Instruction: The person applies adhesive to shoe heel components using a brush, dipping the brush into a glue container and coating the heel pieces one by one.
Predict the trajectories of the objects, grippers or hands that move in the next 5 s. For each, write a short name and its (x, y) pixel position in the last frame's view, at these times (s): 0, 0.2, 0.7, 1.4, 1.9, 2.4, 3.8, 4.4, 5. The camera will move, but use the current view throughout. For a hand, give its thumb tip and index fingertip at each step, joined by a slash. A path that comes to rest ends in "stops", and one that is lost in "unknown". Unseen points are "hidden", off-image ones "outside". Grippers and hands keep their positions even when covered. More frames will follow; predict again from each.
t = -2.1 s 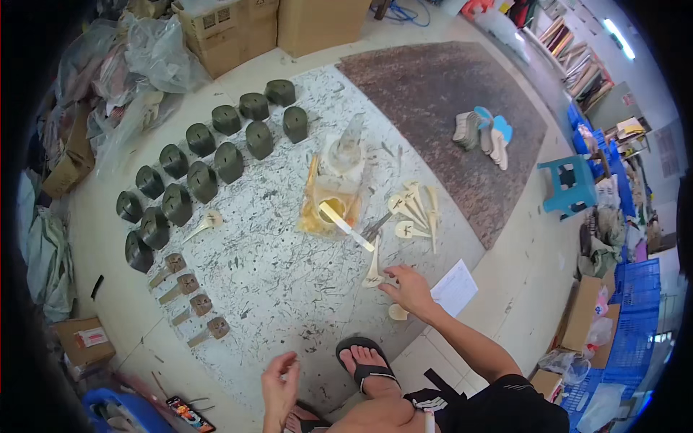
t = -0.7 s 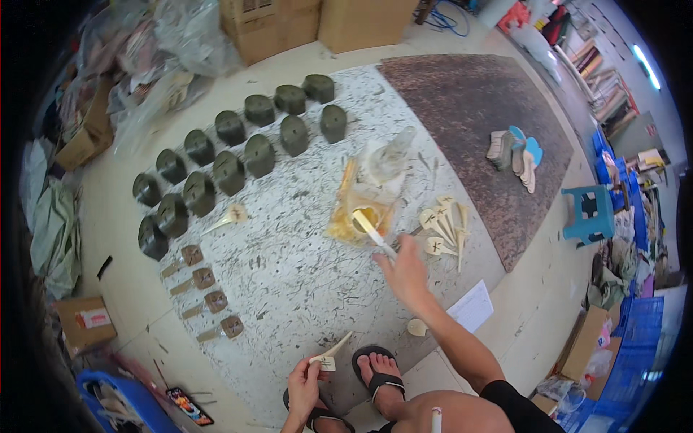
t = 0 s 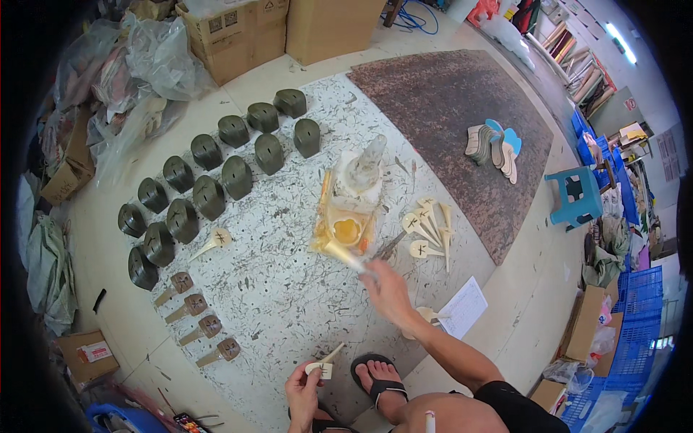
white glue brush with black bristles: (353, 261) (366, 245) (345, 266) (302, 358) (322, 383) (331, 377) (290, 339) (288, 333) (282, 358)
cream stiletto heel with marked base: (324, 365) (326, 363) (279, 352) (272, 358) (254, 367) (241, 371) (283, 374) (282, 383) (286, 386)
left hand: (317, 370)/(317, 363) (321, 369)/(320, 361) (250, 356)/(262, 358) (239, 360)/(253, 363) (220, 366)/(228, 373) (209, 366)/(216, 370) (257, 370)/(263, 373) (258, 377)/(270, 381) (254, 377)/(266, 380)
right hand: (366, 276)/(369, 269) (368, 271)/(368, 273) (361, 280)/(356, 288) (318, 368)/(309, 359) (333, 382)/(323, 373) (341, 376)/(333, 364) (297, 348)/(293, 337) (298, 343)/(292, 330) (291, 352)/(288, 340)

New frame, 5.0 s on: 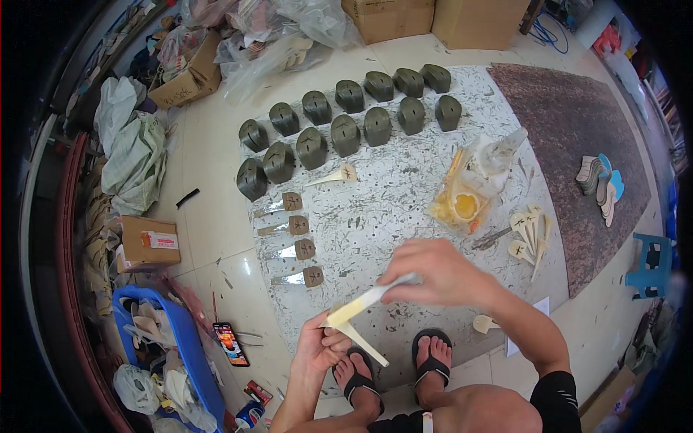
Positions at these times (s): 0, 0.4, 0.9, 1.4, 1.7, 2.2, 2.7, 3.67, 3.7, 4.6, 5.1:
white glue brush with black bristles: (371, 297) (376, 262) (370, 291) (402, 301) (363, 310) (392, 263) (407, 247) (398, 244) (397, 242) (360, 275) (379, 273)
cream stiletto heel with marked base: (349, 330) (340, 322) (341, 324) (328, 293) (342, 293) (327, 292) (312, 288) (316, 278) (318, 279) (326, 266) (344, 292)
left hand: (329, 308)/(341, 314) (325, 307)/(335, 310) (324, 307)/(332, 310) (309, 305)/(315, 291) (320, 304)/(327, 293) (308, 302)/(317, 290) (294, 300)/(304, 283) (302, 292)/(316, 271) (301, 292)/(316, 272) (320, 285)/(336, 265) (335, 298)/(352, 282)
right hand: (392, 289)/(394, 277) (394, 276)/(395, 264) (389, 287)/(390, 271) (425, 304)/(417, 292) (389, 317)/(384, 308) (402, 277)/(406, 263) (422, 270)/(421, 266) (405, 275)/(412, 256) (408, 267)/(416, 248) (352, 311)/(357, 282) (368, 304)/(366, 297)

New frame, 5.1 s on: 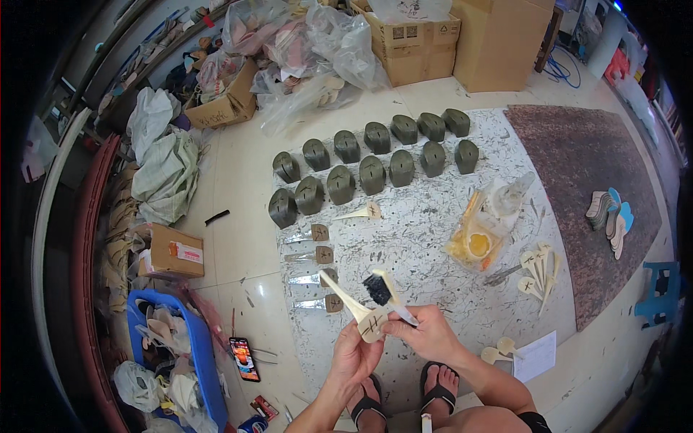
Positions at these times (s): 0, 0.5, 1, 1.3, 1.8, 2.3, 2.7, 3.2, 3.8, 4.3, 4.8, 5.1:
white glue brush with black bristles: (395, 301) (363, 323) (367, 306) (370, 306) (355, 333) (368, 343) (370, 323) (361, 318) (370, 330) (366, 315) (379, 339) (372, 334)
cream stiletto heel with marked base: (363, 316) (321, 309) (318, 317) (314, 317) (316, 317) (305, 321) (308, 321) (313, 325) (300, 320) (317, 324) (306, 322) (313, 317)
left hand: (353, 321)/(370, 308) (320, 317)/(327, 300) (316, 322)/(319, 305) (312, 323)/(316, 306) (315, 329)/(320, 315) (302, 328)/(305, 312) (306, 327)/(311, 310) (311, 328)/(311, 310) (301, 327)/(304, 310) (313, 328)/(317, 310) (308, 329)/(311, 311) (315, 325)/(312, 308)
right hand: (384, 327)/(383, 322) (385, 336)/(389, 327) (386, 319)/(392, 314) (385, 324)/(393, 316) (374, 343)/(382, 331) (391, 351)/(396, 342) (392, 338)/(393, 331) (383, 332)/(390, 324) (388, 342)/(391, 335) (387, 328)/(394, 318) (398, 348)/(404, 338) (388, 346)/(391, 338)

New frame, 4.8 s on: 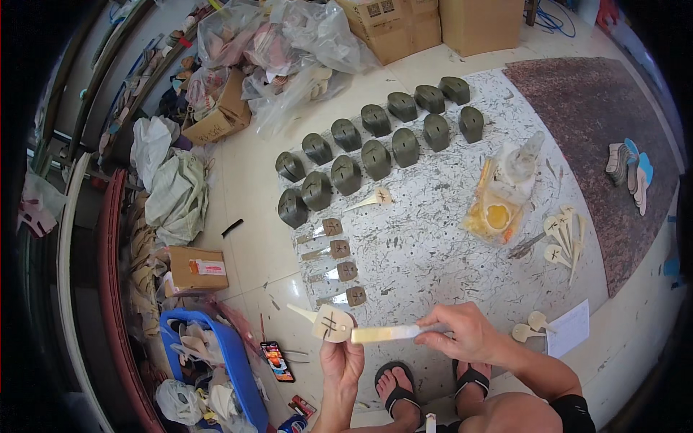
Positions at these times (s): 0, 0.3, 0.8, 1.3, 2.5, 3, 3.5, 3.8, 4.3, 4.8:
white glue brush with black bristles: (398, 332) (393, 327) (419, 291) (450, 283) (388, 215) (503, 236) (562, 242) (565, 255) (566, 263) (542, 304)
cream stiletto heel with marked base: (326, 322) (332, 315) (360, 307) (356, 308) (379, 221) (385, 218) stops
left hand: (329, 327)/(331, 309) (336, 323)/(332, 306) (363, 315)/(356, 301) (363, 316)/(357, 302) (395, 320)/(388, 306) (394, 318)/(393, 308) (436, 334)/(438, 326) (432, 336)/(436, 329) (436, 346)/(434, 319) (438, 342)/(440, 333)
right hand: (419, 340)/(425, 328) (410, 338)/(413, 329) (440, 301)/(445, 294) (446, 322)/(448, 294) (397, 233)/(398, 210) (492, 247)/(498, 240) (547, 260)/(554, 265) (551, 272)/(559, 279) (555, 275)/(562, 279) (535, 317)/(539, 325)

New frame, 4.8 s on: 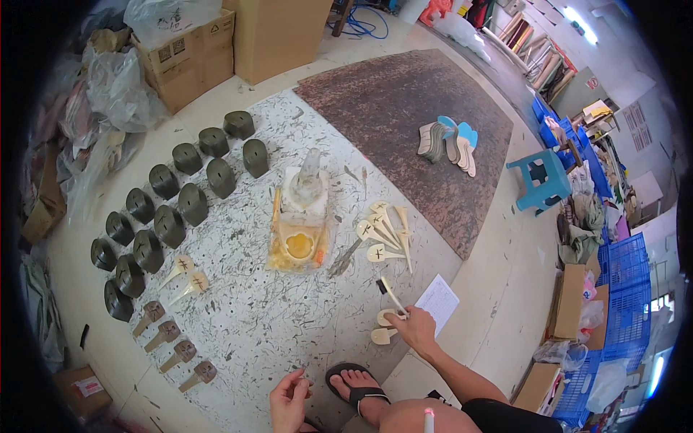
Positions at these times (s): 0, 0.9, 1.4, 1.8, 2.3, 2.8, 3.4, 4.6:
white glue brush with black bristles: (395, 299) (339, 251) (321, 260) (315, 283) (267, 382) (289, 392) (284, 390) (245, 394)
cream stiletto heel with plain base: (388, 317) (280, 378) (280, 376) (256, 381) (222, 392) (211, 404) (205, 412) (256, 416)
left hand: (305, 382)/(303, 371) (275, 384)/(281, 381) (278, 380)/(281, 378) (251, 383)/(260, 382) (218, 379)/(231, 383) (204, 387)/(215, 394) (200, 392)/(208, 401) (236, 401)/(246, 399)
right hand: (394, 314)/(403, 318) (350, 264)/(358, 260) (332, 268)/(335, 271) (328, 282)/(322, 295) (294, 376)/(280, 367) (312, 384)/(298, 378) (305, 381)/(296, 376) (263, 377)/(254, 371)

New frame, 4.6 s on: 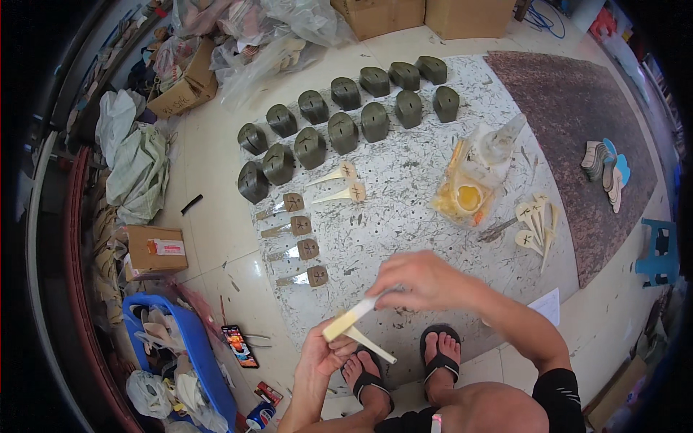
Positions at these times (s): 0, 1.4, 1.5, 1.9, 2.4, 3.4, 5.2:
white glue brush with black bristles: (360, 310) (379, 242) (381, 260) (374, 310) (421, 241) (395, 283) (364, 297)
cream stiletto heel with plain base: (356, 336) (346, 326) (345, 317) (352, 299) (331, 299) (318, 291) (319, 293)
left hand: (333, 316)/(344, 318) (329, 314)/(338, 316) (325, 313)/(335, 313) (330, 311)/(333, 298) (316, 308)/(324, 294) (310, 300)/(318, 279) (316, 298)/(321, 279)
right hand: (389, 300)/(383, 292) (401, 263)/(397, 249) (411, 268)/(405, 254) (403, 317)/(396, 304) (432, 260)/(434, 247) (413, 294)/(408, 283) (380, 314)/(383, 305)

